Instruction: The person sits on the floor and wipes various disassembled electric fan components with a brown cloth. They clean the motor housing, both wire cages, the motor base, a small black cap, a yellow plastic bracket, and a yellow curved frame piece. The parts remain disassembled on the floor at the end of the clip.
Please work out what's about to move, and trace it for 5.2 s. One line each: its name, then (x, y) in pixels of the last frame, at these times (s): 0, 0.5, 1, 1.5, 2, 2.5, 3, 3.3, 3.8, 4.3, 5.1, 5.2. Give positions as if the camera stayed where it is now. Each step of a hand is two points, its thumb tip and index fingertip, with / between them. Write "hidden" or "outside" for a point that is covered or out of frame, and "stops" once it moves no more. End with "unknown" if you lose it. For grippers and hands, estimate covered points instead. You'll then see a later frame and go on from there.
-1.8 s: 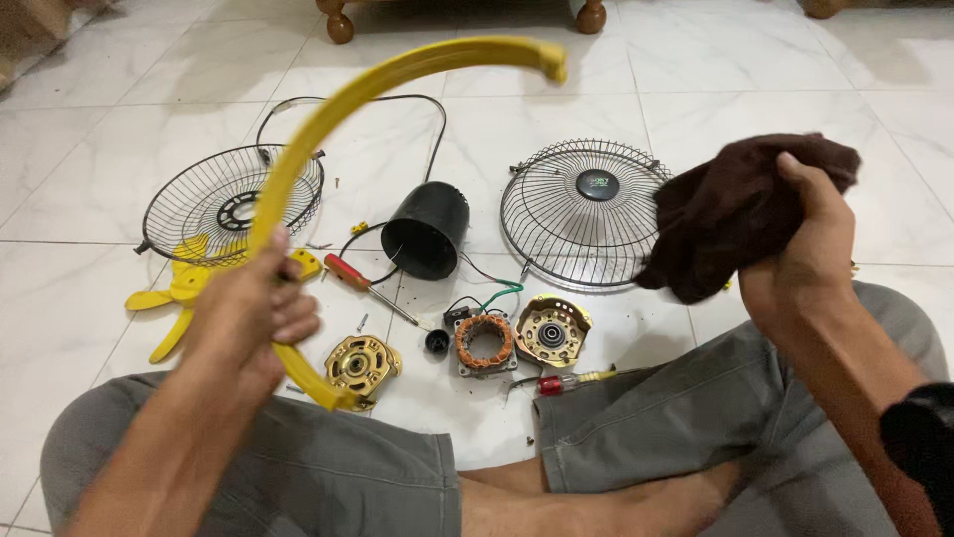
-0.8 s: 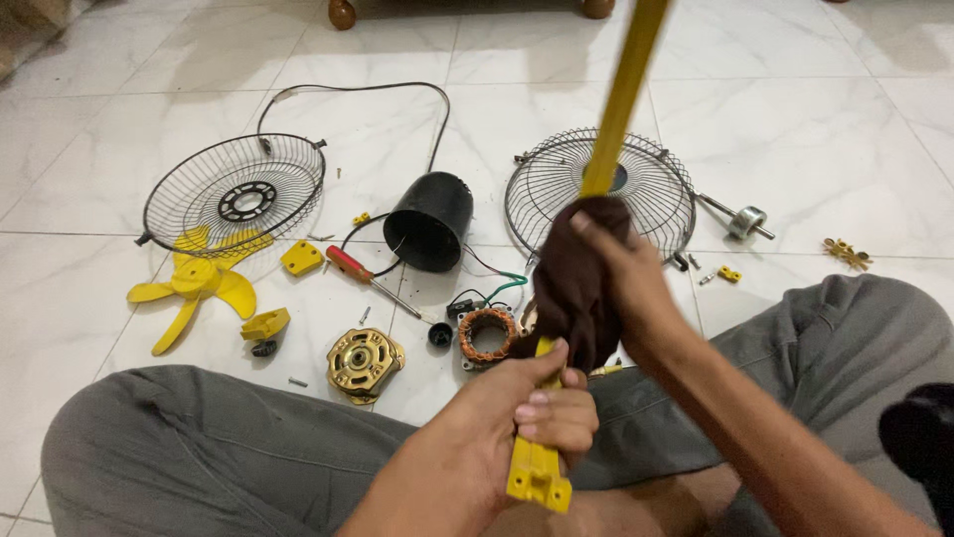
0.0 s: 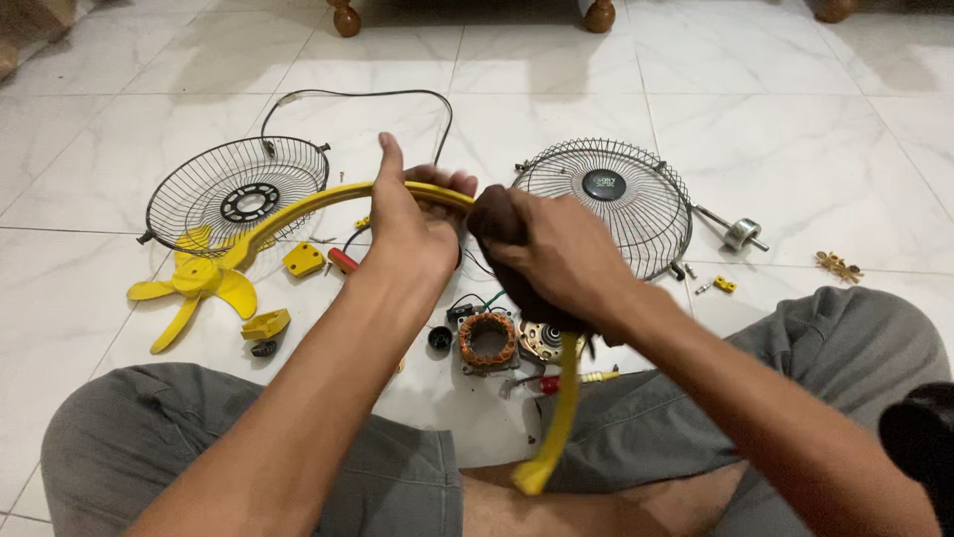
yellow curved frame piece: (435, 194) (417, 224) (477, 190) (520, 232) (477, 145) (476, 209) (236, 187) (236, 182) (376, 149) (398, 193) stops
brown cloth: (514, 261) (527, 308) (627, 278) (658, 289) (693, 283) (697, 294) (754, 361) (772, 409) (759, 394) stops
left hand: (385, 140)/(426, 178) (289, 236)/(290, 233) (396, 216)/(389, 285) (483, 238)/(467, 283) (398, 189)/(407, 248) (419, 232)/(434, 291) (216, 120)/(254, 184) (178, 138)/(230, 175) (328, 119)/(352, 140) (374, 134)/(394, 148) (402, 316)/(400, 325) (401, 313)/(400, 325)
right hand: (487, 245)/(511, 233) (501, 306)/(519, 271) (592, 254)/(594, 220) (627, 279)/(625, 231) (733, 219)/(708, 218) (795, 175)/(726, 211) (829, 252)/(764, 270) (860, 291)/(787, 315) (832, 292)/(767, 318) (827, 285)/(766, 310) (832, 286)/(765, 312) (831, 284)/(763, 304)

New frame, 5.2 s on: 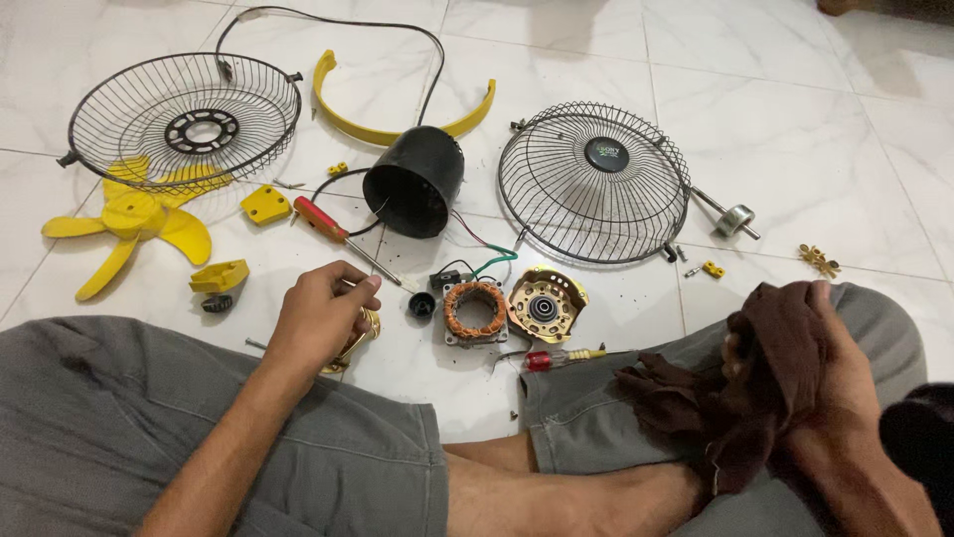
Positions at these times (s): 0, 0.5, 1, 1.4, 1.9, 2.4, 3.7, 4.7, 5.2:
brown cloth: (738, 391) (597, 306) (552, 307) stops
yellow bracket with black knob: (219, 282) (219, 282) (219, 282) (219, 282) (219, 282) (219, 282) (226, 287) (287, 304) (287, 304)
small yellow bracket plate: (265, 204) (265, 204) (265, 204) (265, 204) (265, 204) (265, 204) (265, 204) (267, 204) (267, 176)
left hand: (377, 278)/(374, 291) (347, 247)/(387, 280) (289, 205)/(400, 236) (279, 202)/(396, 228) (416, 310)/(404, 318) (427, 324)/(411, 334) (268, 280)/(238, 257) (273, 230)/(252, 187) (230, 181)/(258, 184)
right hand: (825, 283)/(750, 297) (709, 234)/(619, 246) (682, 223)/(605, 232) (714, 228)/(607, 199) (594, 278)/(576, 284) (592, 285)/(577, 295) (585, 295)/(585, 278) (564, 303)/(569, 287) (567, 305)/(573, 289)

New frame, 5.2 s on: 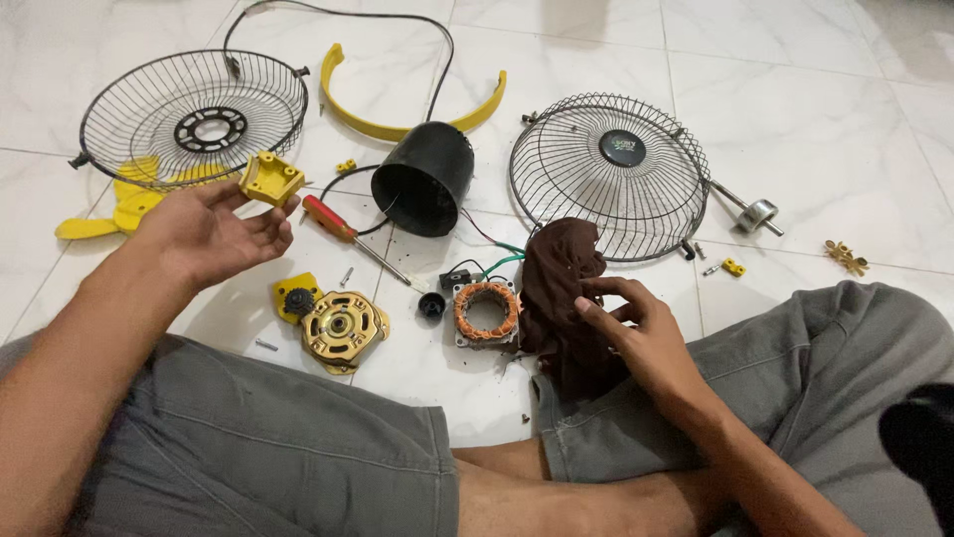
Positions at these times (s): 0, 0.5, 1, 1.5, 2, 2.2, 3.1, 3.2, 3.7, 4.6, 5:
brown cloth: (563, 303) (549, 298) (694, 313) (668, 313) (667, 315) (666, 315) (478, 308) (527, 304) (529, 301) (649, 398) (759, 321)
motor stator with copper windings: (486, 313) (486, 313) (484, 320) (478, 292) (423, 226) (433, 230) (480, 226) (474, 233) (488, 232) (471, 292) (495, 325)
small yellow bracket plate: (271, 179) (303, 270) stops
left hand: (235, 184)/(263, 186) (289, 231)/(264, 211) (501, 370)/(473, 273) (505, 317)/(471, 289) (364, 218)/(444, 236) (375, 218)/(451, 234) (452, 221)/(510, 223) (423, 209)/(472, 209) (442, 221)/(484, 221) (497, 326)/(455, 265) (508, 363)/(480, 291)
right hand: (580, 306)/(586, 288) (555, 321)/(578, 274) (738, 270)/(736, 252) (693, 294)/(704, 269) (690, 294)/(703, 270) (690, 296)/(703, 271) (506, 279)/(494, 250) (541, 335)/(502, 304) (541, 306)/(517, 279) (685, 323)/(658, 308) (793, 279)/(772, 261)

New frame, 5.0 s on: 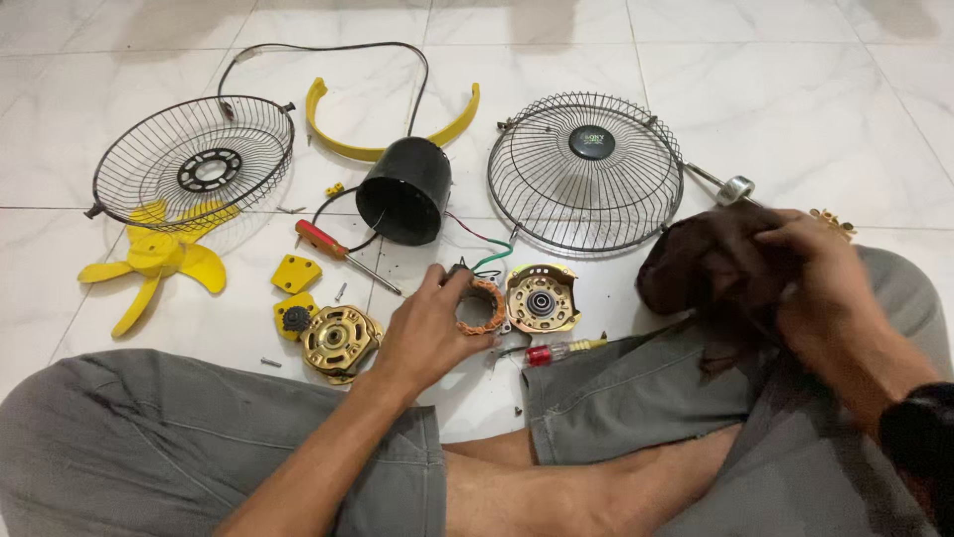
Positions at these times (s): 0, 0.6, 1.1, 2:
brown cloth: (715, 276) (618, 312) stops
left hand: (496, 344)/(466, 278) (366, 253)/(436, 256) (266, 285)/(372, 254) (251, 280)/(329, 277)
right hand: (768, 237)/(749, 222) (723, 191)/(669, 194) (778, 239)/(671, 226) (727, 243)/(647, 245)

